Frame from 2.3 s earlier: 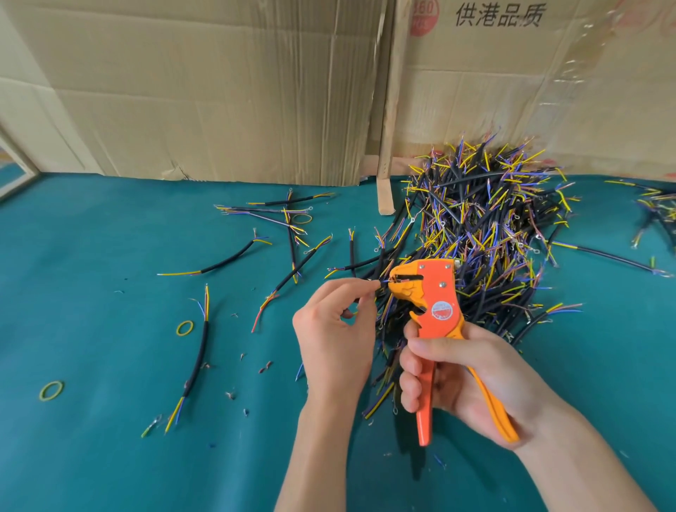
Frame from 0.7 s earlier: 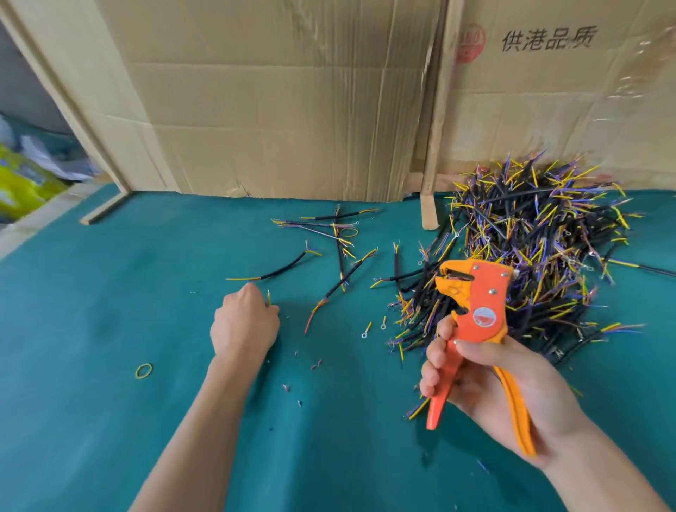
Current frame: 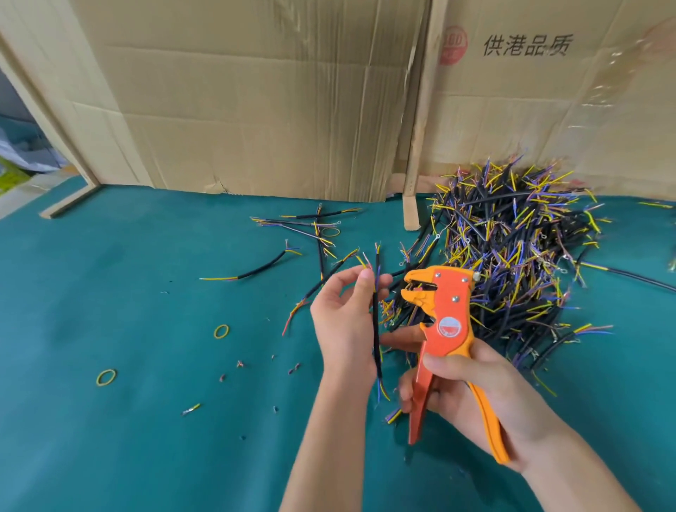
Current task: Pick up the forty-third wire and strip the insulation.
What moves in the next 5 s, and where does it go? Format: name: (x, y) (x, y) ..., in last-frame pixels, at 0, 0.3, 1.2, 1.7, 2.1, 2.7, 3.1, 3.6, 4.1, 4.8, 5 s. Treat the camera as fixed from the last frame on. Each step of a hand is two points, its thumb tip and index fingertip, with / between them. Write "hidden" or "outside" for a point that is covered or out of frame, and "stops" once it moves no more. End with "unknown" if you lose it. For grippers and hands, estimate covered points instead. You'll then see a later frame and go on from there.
orange wire stripper: (448, 328) (443, 329) (475, 315) (467, 319) (466, 327) (458, 331) (456, 332) (466, 335) (472, 339) (465, 328) (480, 319)
short black cable with colored leads: (376, 327) (371, 329) (380, 350) (377, 350) (372, 348) (374, 349) (375, 349) (376, 352) (376, 354) (375, 344) (372, 342)
left hand: (368, 272)/(372, 275) (366, 286)/(369, 282) (415, 299)/(408, 322) (394, 308)/(397, 308) (386, 295)/(389, 296) (386, 293)/(393, 299) (398, 299)/(400, 302) (408, 311)/(408, 308) (412, 321)/(407, 313) (405, 307)/(405, 303) (387, 300)/(391, 297)
right hand: (419, 367)/(390, 343) (413, 366)/(382, 339) (445, 342)/(416, 307) (436, 349)/(412, 308) (438, 365)/(410, 345) (425, 380)/(413, 355) (423, 387)/(410, 356) (436, 377)/(425, 364) (448, 381)/(436, 372) (424, 345)/(437, 361) (442, 350)/(423, 331)

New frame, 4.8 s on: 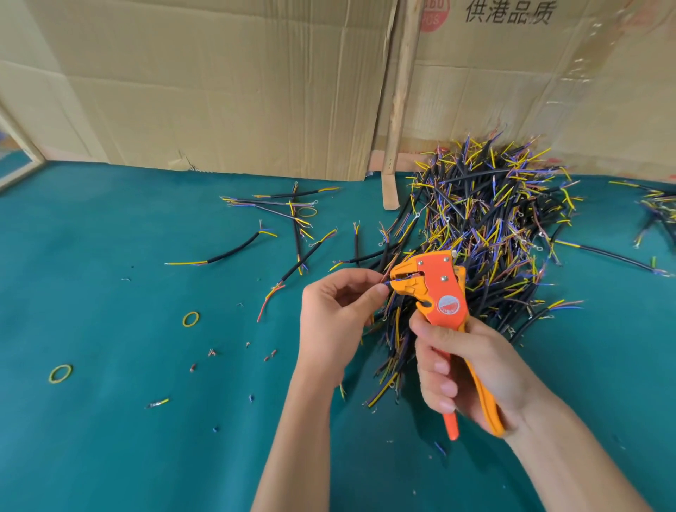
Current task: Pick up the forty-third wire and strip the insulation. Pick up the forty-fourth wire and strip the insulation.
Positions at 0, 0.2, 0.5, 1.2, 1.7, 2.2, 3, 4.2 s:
orange wire stripper: (447, 307) (461, 298) (443, 308) (444, 311) (445, 311) (487, 290) (435, 308) (454, 301)
short black cable with colored leads: (354, 327) (351, 326) (347, 320) (360, 308) (360, 310) (376, 299) hidden hidden
short black cable with colored leads: (299, 262) (299, 262) (299, 262) (299, 262) (299, 262) (299, 262) (318, 251) (378, 356)
left hand: (385, 288)/(385, 283) (366, 281)/(371, 278) (356, 277)/(364, 275) (370, 287)/(385, 279) (369, 288)/(383, 278) (373, 271)/(388, 261) (313, 260)/(324, 253) (388, 306)/(390, 310)
right hand: (405, 326)/(418, 341) (423, 331)/(403, 311) (415, 354)/(392, 330) (410, 348)/(394, 335) (407, 340)/(404, 337) (460, 324)/(432, 301) (405, 347)/(381, 326) (421, 333)/(390, 292)

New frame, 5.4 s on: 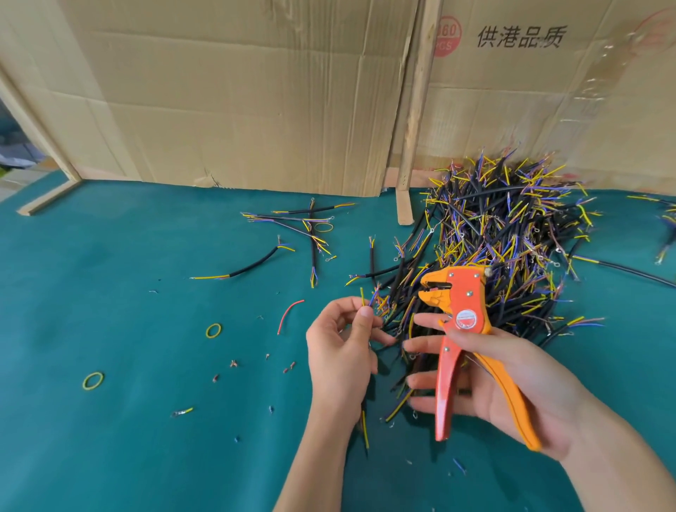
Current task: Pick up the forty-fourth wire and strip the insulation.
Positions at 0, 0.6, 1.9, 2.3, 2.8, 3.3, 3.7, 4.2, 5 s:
orange wire stripper: (466, 321) (443, 337) (453, 330) (468, 316) (463, 318) (467, 319) (447, 341) (454, 332) (447, 341)
short black cable with colored leads: (364, 364) (370, 359) (363, 364) (368, 357) (366, 354) (358, 339) stops
left hand: (364, 309)/(369, 313) (365, 313)/(381, 318) (373, 312)/(375, 322) (381, 316)/(379, 330) (378, 317)/(386, 307) (371, 317)/(383, 315) (376, 322)/(390, 318) stops
right hand: (436, 335)/(414, 322) (417, 388)/(399, 363) (427, 356)/(403, 353) (434, 348)/(416, 326) (434, 351)/(405, 318) (440, 364)/(415, 333) (430, 396)/(401, 369) (420, 357)/(405, 357) (426, 395)/(410, 372)

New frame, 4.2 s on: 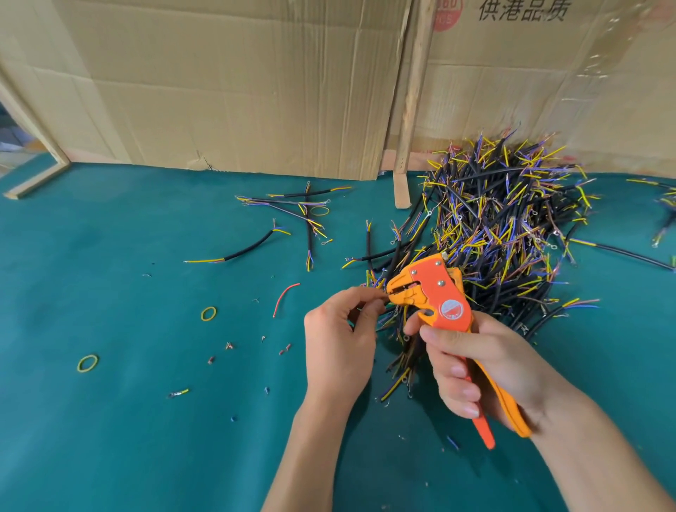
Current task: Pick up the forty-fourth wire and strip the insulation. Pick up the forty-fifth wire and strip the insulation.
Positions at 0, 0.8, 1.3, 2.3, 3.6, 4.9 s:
orange wire stripper: (450, 311) (443, 321) (446, 316) (424, 310) (441, 304) (431, 317)
black cable with long yellow lead: (242, 251) (242, 251) (242, 251) (251, 247) (363, 358) (338, 369)
left hand: (374, 304)/(389, 299) (371, 302)/(385, 298) (375, 299)/(387, 294) (262, 246)/(267, 244) (369, 297)/(374, 296) (360, 298)/(369, 296)
right hand: (415, 336)/(400, 337) (421, 373)/(405, 351) (406, 341)/(405, 345) (408, 360)/(378, 309) (420, 328)/(394, 294) (396, 353)/(414, 361)

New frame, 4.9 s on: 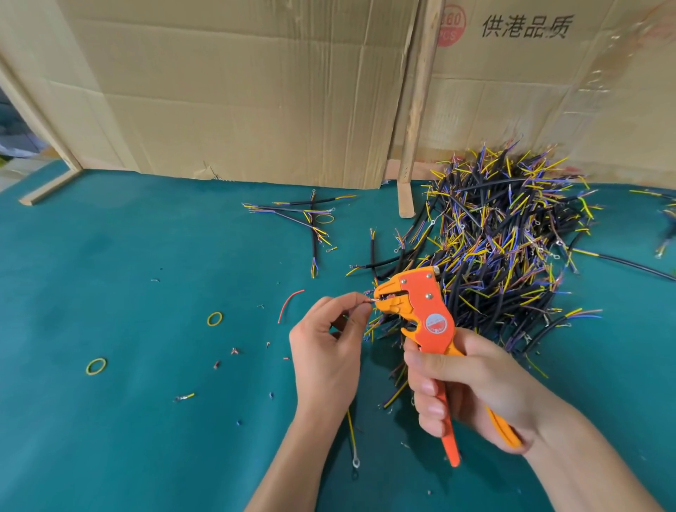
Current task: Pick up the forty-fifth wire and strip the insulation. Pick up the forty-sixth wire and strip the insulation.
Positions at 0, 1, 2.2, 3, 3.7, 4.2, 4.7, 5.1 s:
orange wire stripper: (434, 325) (412, 333) (414, 331) (442, 311) (448, 308) (446, 309) (458, 303) (448, 310)
black cable with long yellow lead: (343, 375) (338, 366) (337, 366) (354, 320) hidden hidden hidden hidden
thin cable with purple and yellow leads: (289, 217) (289, 217) (289, 217) (289, 217) (298, 220) (299, 240) (379, 347) (359, 354)
left hand: (364, 305)/(373, 304) (349, 309)/(357, 304) (345, 312)/(352, 308) (374, 299)/(379, 293) (304, 235)/(313, 231) (326, 203)/(323, 203) (391, 295)/(391, 289) (371, 297)/(369, 295)
right hand: (400, 361)/(417, 368) (381, 393)/(377, 357) (390, 398)/(378, 358) (399, 348)/(408, 344) (407, 361)/(395, 329) (412, 353)/(396, 323) (425, 338)/(407, 316) (421, 345)/(400, 329)

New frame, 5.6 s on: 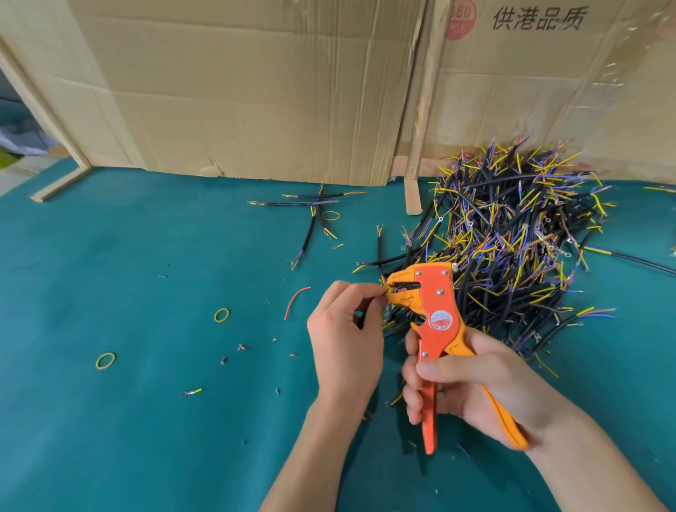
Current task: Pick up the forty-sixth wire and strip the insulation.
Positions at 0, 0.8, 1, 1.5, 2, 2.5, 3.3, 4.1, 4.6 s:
orange wire stripper: (439, 322) (477, 303) (453, 318) (454, 321) (489, 295) (481, 300) (459, 309) (456, 318) (497, 294)
thin cable with purple and yellow leads: (361, 333) (358, 351) (362, 353) (363, 355) (368, 343) hidden hidden hidden hidden
short black cable with colored leads: (306, 240) (306, 240) (306, 240) (306, 240) (306, 240) (310, 235) (327, 318) (382, 298) (388, 289)
left hand: (375, 299)/(386, 296) (375, 291)/(381, 296) (377, 292)/(383, 302) (378, 293)/(386, 302) (376, 288)/(385, 290) (299, 253)/(279, 251) (333, 284)/(324, 288) (352, 267)/(343, 268) (331, 277)/(332, 285)
right hand: (412, 376)/(401, 352) (445, 333)/(433, 322) (430, 359)/(417, 348) (418, 350)/(445, 373) (442, 317)/(444, 322) (444, 338)/(431, 318) (427, 348)/(415, 327) (436, 360)/(393, 339) (479, 318)/(425, 293)

